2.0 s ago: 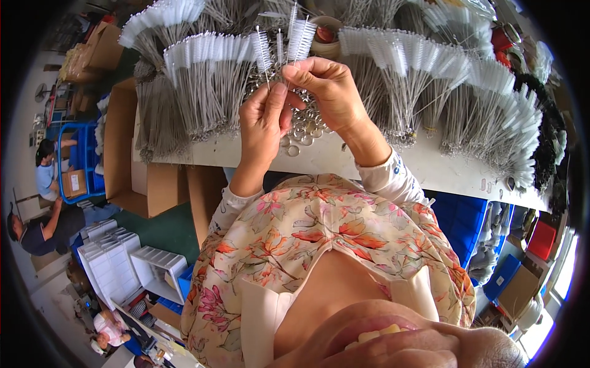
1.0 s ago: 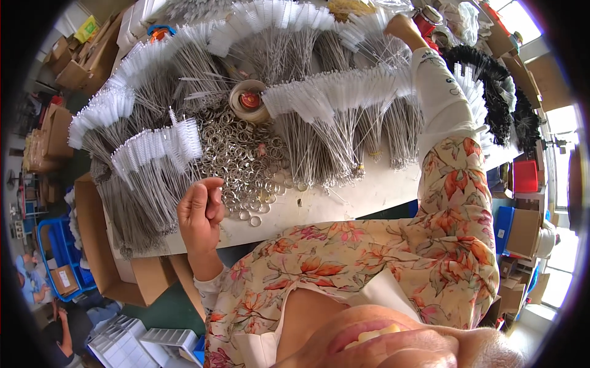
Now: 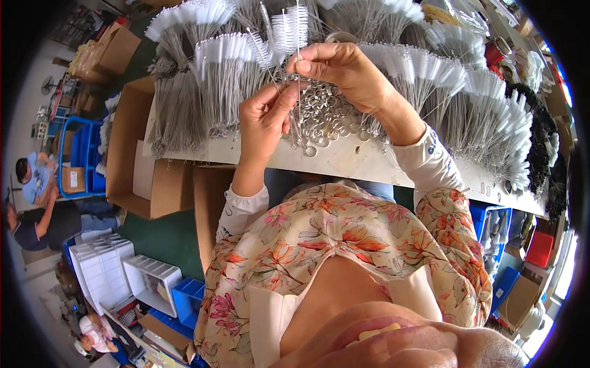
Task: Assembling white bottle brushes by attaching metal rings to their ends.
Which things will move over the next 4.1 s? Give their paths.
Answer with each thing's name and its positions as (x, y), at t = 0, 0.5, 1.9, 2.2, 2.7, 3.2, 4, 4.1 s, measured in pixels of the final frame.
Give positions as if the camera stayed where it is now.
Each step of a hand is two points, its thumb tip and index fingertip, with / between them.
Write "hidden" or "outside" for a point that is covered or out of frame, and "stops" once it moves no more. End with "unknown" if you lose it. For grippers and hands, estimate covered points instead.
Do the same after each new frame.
bunch of white bottle brushes: (286, 55) (251, 100) (433, 186) (443, 190) (371, 148) (393, 156) (350, 159) (350, 159)
metal ring: hidden hidden hidden hidden (345, 135) (326, 142) (327, 130) (326, 130)
left hand: (294, 89)/(300, 87) (290, 102)/(287, 98) (339, 183)/(342, 176) (346, 138)/(347, 133) (340, 132)/(339, 133) (320, 143)/(326, 129) (320, 137)/(324, 121) (320, 137)/(324, 121)
right hand: (302, 69)/(292, 67) (322, 99)/(312, 116) (382, 181)/(380, 181) (399, 170)/(398, 170) (369, 146)/(365, 144) (331, 164)/(330, 156) (334, 131)/(328, 133) (333, 132)/(327, 134)

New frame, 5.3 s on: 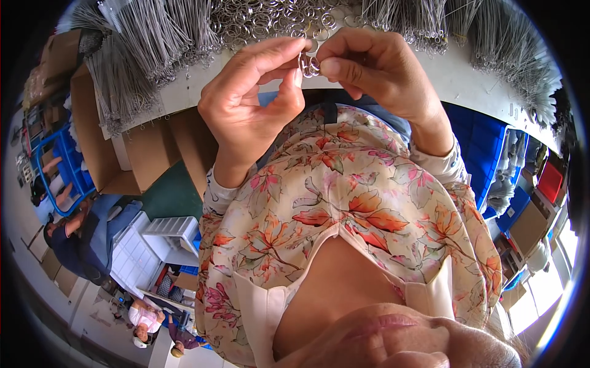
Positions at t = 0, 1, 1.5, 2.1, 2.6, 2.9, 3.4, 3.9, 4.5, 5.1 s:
bunch of white bottle brushes: (318, 66) (323, 79) (301, 72) (363, 64) (362, 60) (374, 59) (372, 64) stops
metal ring: (303, 61) (291, 64) (287, 67) (279, 76) stops
bunch of thin white brushes: hidden hidden hidden hidden hidden (89, 50) (103, 43) (70, 92) (117, 85) (145, 50)
left hand: (297, 69)/(299, 44) (279, 66)/(280, 41) (275, 66)/(281, 43) (120, 73)/(121, 67) (132, 67)/(128, 69) (99, 53)/(102, 48) (122, 47)/(124, 46) (92, 104)/(114, 69) (127, 92)/(161, 62) (154, 57)/(190, 42)
right hand: (324, 66)/(321, 70) (309, 65)/(296, 61) (308, 71)/(303, 71) (304, 74)/(294, 70) (295, 74)/(289, 70) (301, 74)/(295, 70) outside outside (532, 64)/(533, 66) unknown

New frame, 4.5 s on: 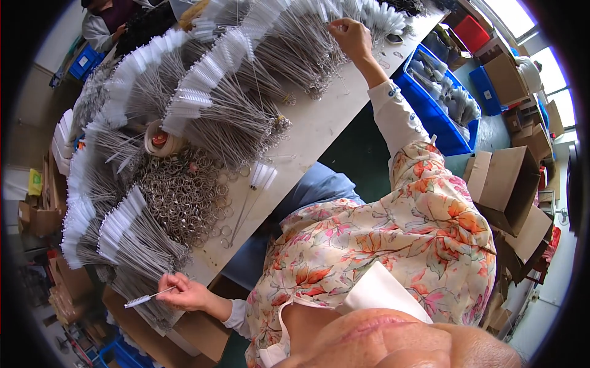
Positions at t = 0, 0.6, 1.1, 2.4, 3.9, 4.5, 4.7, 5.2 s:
bunch of white bottle brushes: (253, 195) (253, 195) (253, 195) (253, 195) (253, 195) (219, 241) (225, 242) (208, 253)
metal ring: (226, 242) (226, 242) (226, 242) hidden (208, 260) (187, 260) (185, 262) (188, 256)
bunch of thin white brushes: (149, 297) (151, 273) (156, 268) (241, 205) (226, 240) (197, 258) (205, 259) (200, 256)
left hand: (158, 298)/(164, 275) (159, 275)/(170, 257) (169, 272)/(177, 257) (233, 180)/(226, 174) (205, 261)/(203, 253) (192, 260)/(174, 255) (184, 265)/(170, 254) (187, 261)/(190, 256)
right hand: (331, 26)/(335, 23) (326, 6)/(328, 6) (339, 6)/(341, 5) (221, 136)/(211, 147) (231, 240)/(227, 240) (191, 256)/(191, 255) (199, 258)/(197, 257) (201, 246)/(200, 242)

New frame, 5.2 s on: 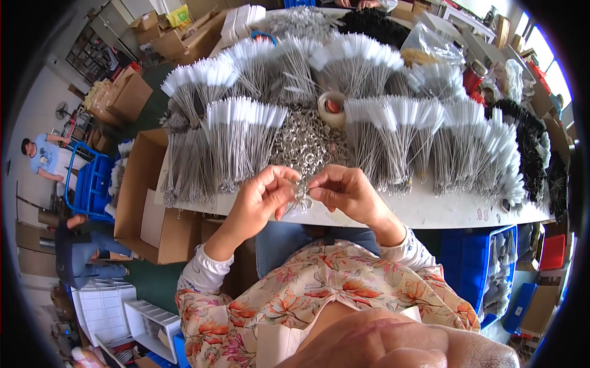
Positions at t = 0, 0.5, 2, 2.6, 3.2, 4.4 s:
bunch of white bottle brushes: (300, 201) (288, 206) (239, 290) hidden hidden hidden
metal ring: (301, 187) (286, 188) hidden hidden hidden hidden
bunch of thin white brushes: (302, 196) (287, 200) (238, 290) hidden hidden hidden
left hand: (292, 188)/(296, 189) (280, 188)/(282, 179) (260, 265)/(260, 264) (170, 225)/(167, 221) (237, 63)/(231, 57) (290, 40)/(286, 39)
right hand: (313, 193)/(312, 190) (298, 193)/(294, 188) (276, 218)/(276, 221) (288, 204)/(286, 205) (410, 105)/(406, 103) (373, 71)/(373, 74)

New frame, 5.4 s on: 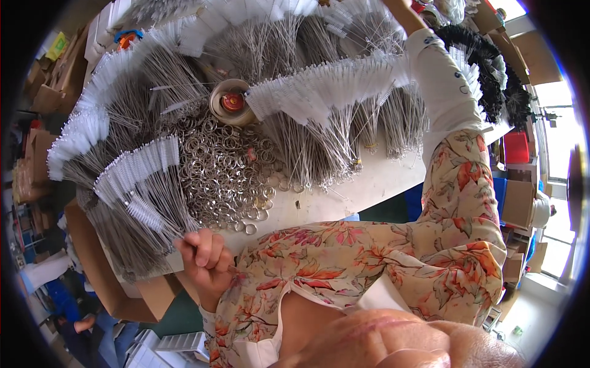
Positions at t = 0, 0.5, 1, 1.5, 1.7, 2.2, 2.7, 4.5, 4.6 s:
bunch of white bottle brushes: (159, 224) (151, 230) (153, 230) (182, 233) (177, 202) (262, 231) (260, 231) (240, 222) (231, 221)
left hand: (179, 238)/(195, 235) (168, 246)/(186, 247) (169, 244)/(185, 244) (172, 235)/(195, 233) (182, 207)/(186, 186) (253, 205)/(242, 210) (271, 258)/(252, 220) (217, 247)/(210, 238) (214, 244)/(208, 236)
right hand: outside (348, 39)/(356, 34) (331, 22)/(339, 23) outside outside/(255, 2) (243, 169)/(224, 179) (257, 242)/(256, 238) (245, 243)/(237, 239) (233, 231)/(228, 229)

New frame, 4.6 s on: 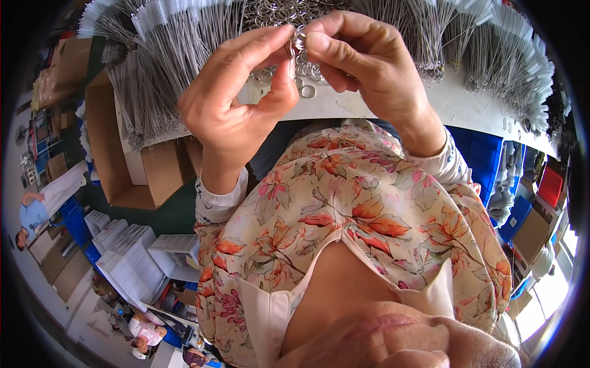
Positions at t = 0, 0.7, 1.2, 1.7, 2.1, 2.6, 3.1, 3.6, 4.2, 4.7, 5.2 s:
bunch of white bottle brushes: (306, 44) (290, 73) (361, 92) (365, 87) (364, 85) (377, 81) (355, 87) stops
metal ring: (293, 46) (271, 60) (285, 110) hidden hidden hidden (285, 100) (285, 100) (285, 100) (285, 100) hidden
bunch of thin white brushes: hidden hidden hidden hidden (134, 55) (134, 74) (135, 88) (99, 91) (93, 109) (94, 112) (99, 93)
left hand: (272, 60)/(276, 29) (263, 65)/(270, 42) (168, 160)/(155, 165) (157, 65)/(149, 59) (143, 61)/(139, 61) (182, 11)/(176, 15) (148, 95)/(144, 99) (117, 92)/(116, 88) (104, 113)/(108, 100) (108, 116)/(115, 101) (133, 109)/(143, 88)
right hand: (316, 34)/(304, 39) (296, 66)/(291, 79) (304, 107)/(299, 107) (306, 99)/(298, 97) (304, 101)/(299, 97) (319, 87)/(316, 83) (443, 28)/(447, 25) (463, 26)/(466, 30) (515, 71)/(518, 73) (546, 91)/(545, 90) unknown

